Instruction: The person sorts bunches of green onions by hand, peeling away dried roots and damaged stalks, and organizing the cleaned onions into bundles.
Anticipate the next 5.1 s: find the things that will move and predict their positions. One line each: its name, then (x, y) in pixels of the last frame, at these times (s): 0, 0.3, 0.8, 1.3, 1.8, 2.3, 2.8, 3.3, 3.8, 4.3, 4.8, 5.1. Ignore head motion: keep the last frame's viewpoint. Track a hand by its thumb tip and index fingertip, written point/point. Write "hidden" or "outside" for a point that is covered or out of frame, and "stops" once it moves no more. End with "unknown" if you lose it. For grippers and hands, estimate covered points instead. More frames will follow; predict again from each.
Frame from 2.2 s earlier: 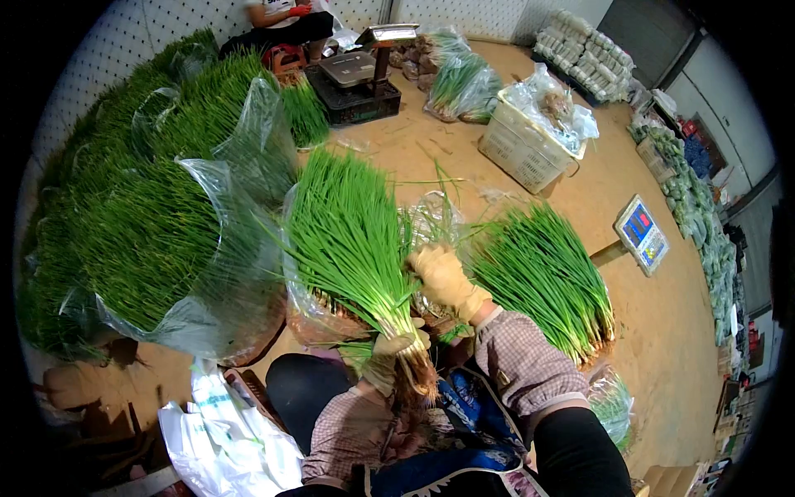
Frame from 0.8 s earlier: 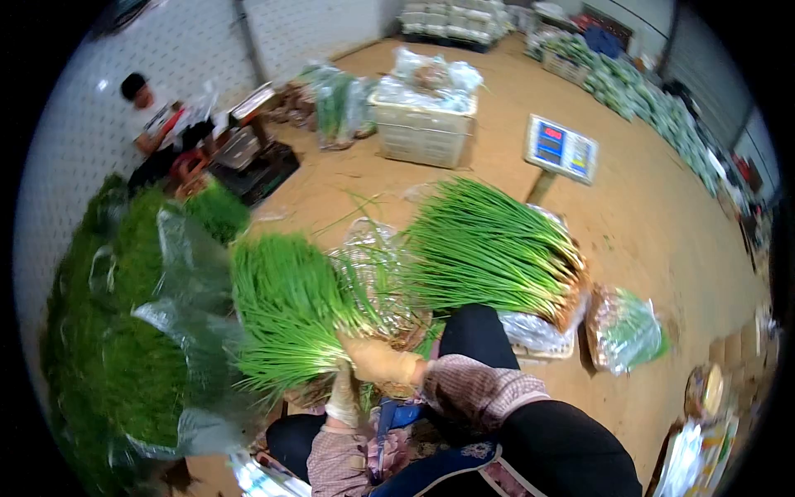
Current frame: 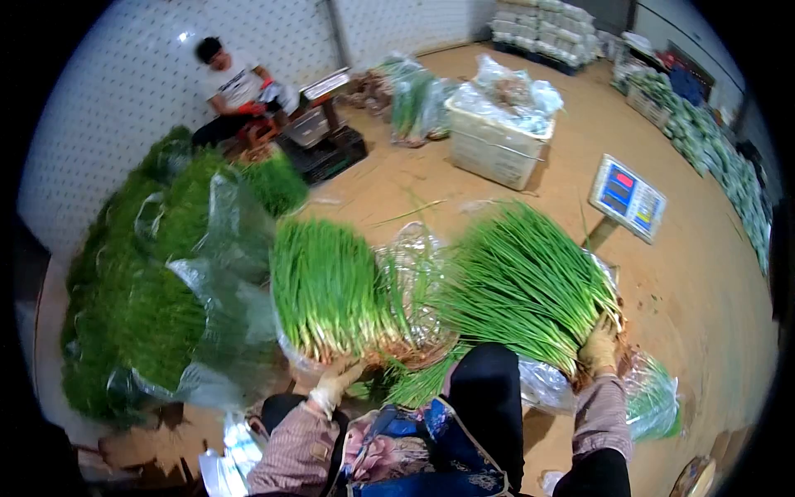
bunch of green onions: (547, 292) (527, 284) hidden hidden hidden hidden hidden hidden hidden hidden hidden hidden
bunch of green onions: hidden hidden hidden hidden hidden hidden (340, 303) (322, 288) (305, 293) (333, 320) (323, 343) (313, 344)
left hand: (360, 368)/(360, 359) (336, 349)/(336, 347) (311, 326)/(304, 321) (308, 314)/(302, 305) (309, 309)/(304, 301) (341, 341)/(344, 333) (345, 324)/(346, 332) (314, 304)/(330, 308) (312, 326)/(318, 318) (348, 357)/(351, 354) (359, 382)/(365, 371) (344, 384)/(356, 383)
right hand: (586, 349)/(610, 312) (559, 320)/(573, 288) (396, 342)/(402, 339) (373, 364)/(371, 355) (375, 390)/(373, 370) (382, 355)/(387, 345) (383, 357)/(390, 335) (357, 349)/(383, 327) (368, 332)/(367, 319) (364, 370)/(358, 346) (363, 363)/(371, 356) (341, 363)/(349, 359)

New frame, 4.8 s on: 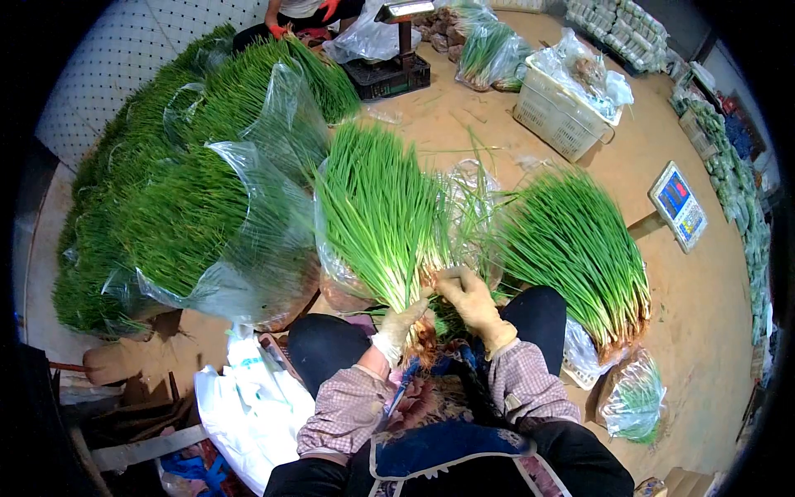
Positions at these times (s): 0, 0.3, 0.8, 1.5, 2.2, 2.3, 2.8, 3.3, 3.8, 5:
bunch of green onions: (391, 255) (382, 253) (381, 260) (400, 252) (411, 257) (414, 258) (418, 264) (416, 268) (407, 262) (414, 257)
left hand: (425, 303)/(430, 294) (411, 303)/(418, 305) (421, 317)/(431, 305) (433, 327)/(441, 315) (432, 322)/(443, 319) (433, 323)/(443, 320) (437, 330)/(446, 326) (434, 335)/(444, 332) (425, 322)/(440, 324) (437, 327)/(437, 316)
right hand: (442, 283)/(443, 278) (415, 279)/(420, 277) (425, 235)/(427, 223) (431, 203)/(436, 178) (470, 147)/(472, 140) (453, 175)/(450, 168) (439, 209)/(441, 205) (427, 249)/(428, 249) (428, 241)/(430, 242) (450, 229)/(454, 220)

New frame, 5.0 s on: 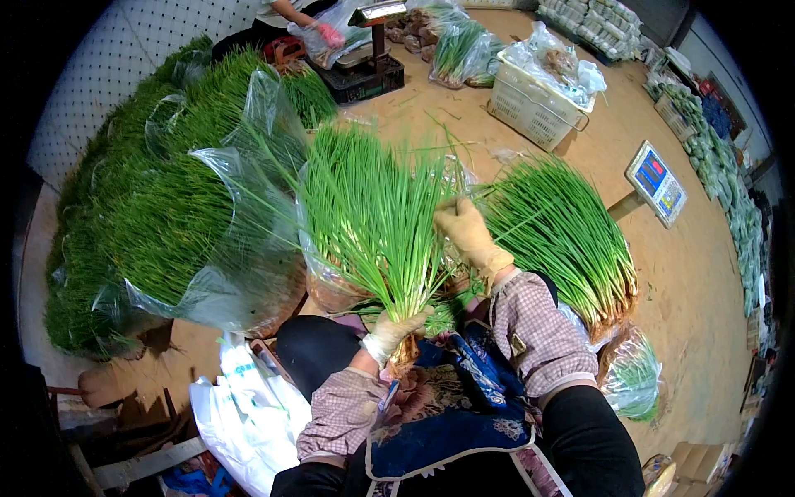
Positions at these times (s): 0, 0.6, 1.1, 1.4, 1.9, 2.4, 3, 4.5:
bunch of green onions: (397, 248) (395, 248) (391, 250) (385, 251) (387, 249) (417, 253) (446, 255) (585, 227)
left hand: (426, 315)/(425, 305) (424, 312)/(423, 299) (424, 310)/(421, 304) (422, 308)/(421, 300) (412, 299)/(420, 299) (449, 318)/(446, 306) (430, 300)/(420, 285) (378, 265)/(372, 261)
right hand: (431, 217)/(435, 209) (417, 233)/(425, 215) (418, 239)/(424, 230) (406, 291)/(406, 282) (490, 155)/(493, 148) (419, 289)/(417, 291) (445, 295)/(436, 281) (612, 250)/(620, 227)

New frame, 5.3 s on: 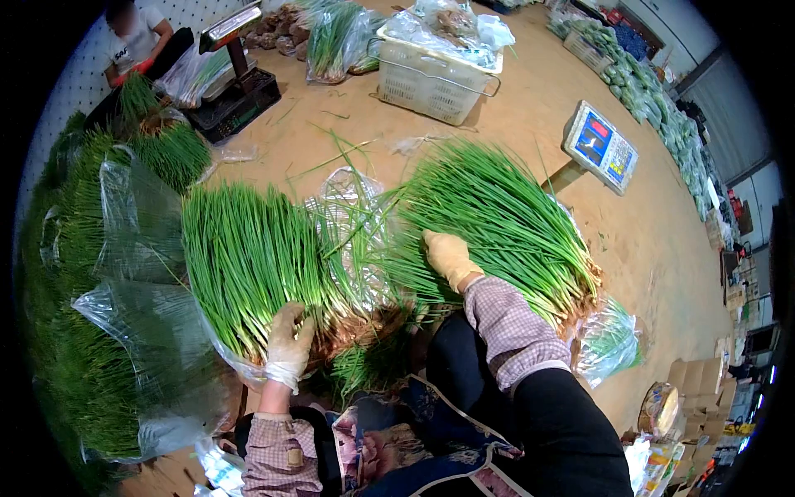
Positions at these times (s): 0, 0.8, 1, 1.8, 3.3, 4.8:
bunch of green onions: hidden hidden hidden hidden (208, 277) (244, 284)
left hand: (309, 323)/(300, 308) (298, 307)/(290, 295) (271, 297)/(265, 286) (271, 301)/(264, 286) (213, 302)/(225, 298) (264, 312)/(275, 310)
right hand: (431, 247)/(429, 242) (442, 204)/(443, 198) (443, 198)/(442, 195) (365, 312)/(366, 309) (333, 329)/(345, 311) (356, 317)/(347, 317)

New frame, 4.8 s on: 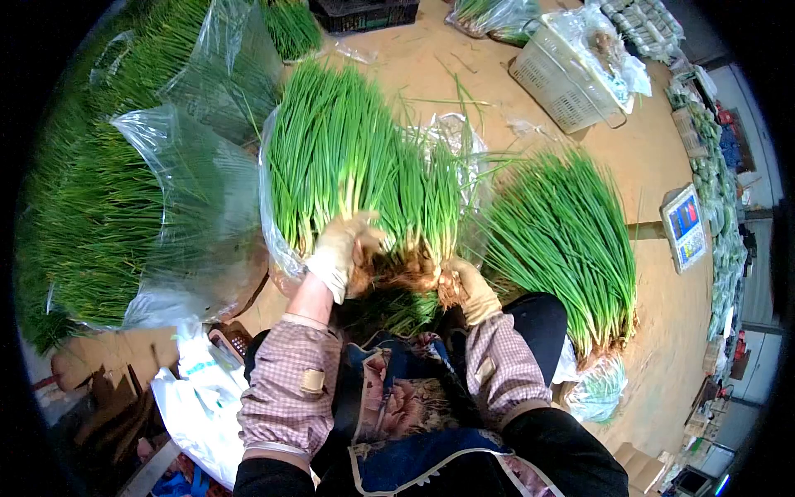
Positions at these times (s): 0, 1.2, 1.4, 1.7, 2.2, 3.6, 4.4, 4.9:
bunch of green onions: (354, 174) (365, 254) (352, 261) (359, 266) (370, 277) (591, 273) hidden hidden
left hand: (365, 213)/(374, 216) (408, 327)/(424, 334) (408, 336)/(421, 354) (397, 344)/(427, 351) (405, 361)/(429, 368) (422, 338)/(406, 309) (364, 272)/(351, 247) (371, 248)/(356, 229)
right hand: (443, 260)/(431, 255) (428, 335)/(430, 298) (386, 328)/(379, 301) (455, 260)/(455, 238) (439, 268)/(443, 256) (572, 330)/(616, 306) (502, 293)/(509, 264) (412, 276)/(416, 265)

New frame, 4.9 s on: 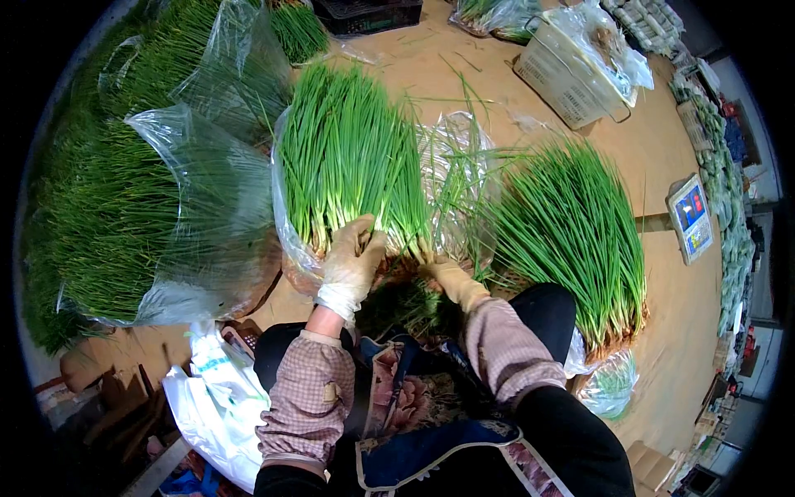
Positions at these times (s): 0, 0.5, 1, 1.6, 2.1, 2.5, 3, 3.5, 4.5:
bunch of green onions: (407, 211) (402, 197) (408, 197) (415, 174) (419, 191) (413, 191) (404, 195) (338, 192) (333, 189)
left hand: (385, 239)/(370, 221) (417, 266)/(438, 256) (425, 278)/(438, 274) (413, 255)/(392, 226) (424, 257)/(412, 245) (411, 265)/(414, 246) (390, 230)/(414, 231) (377, 219)/(378, 209) (374, 218)/(377, 206)
right hand: (424, 270)/(428, 259) (434, 296)/(429, 281) (442, 236)/(440, 237) (489, 184)/(480, 188) (426, 217)/(414, 206) (435, 210)/(434, 208) (445, 191)/(435, 193) (402, 267)/(439, 234) (422, 248)/(426, 243)

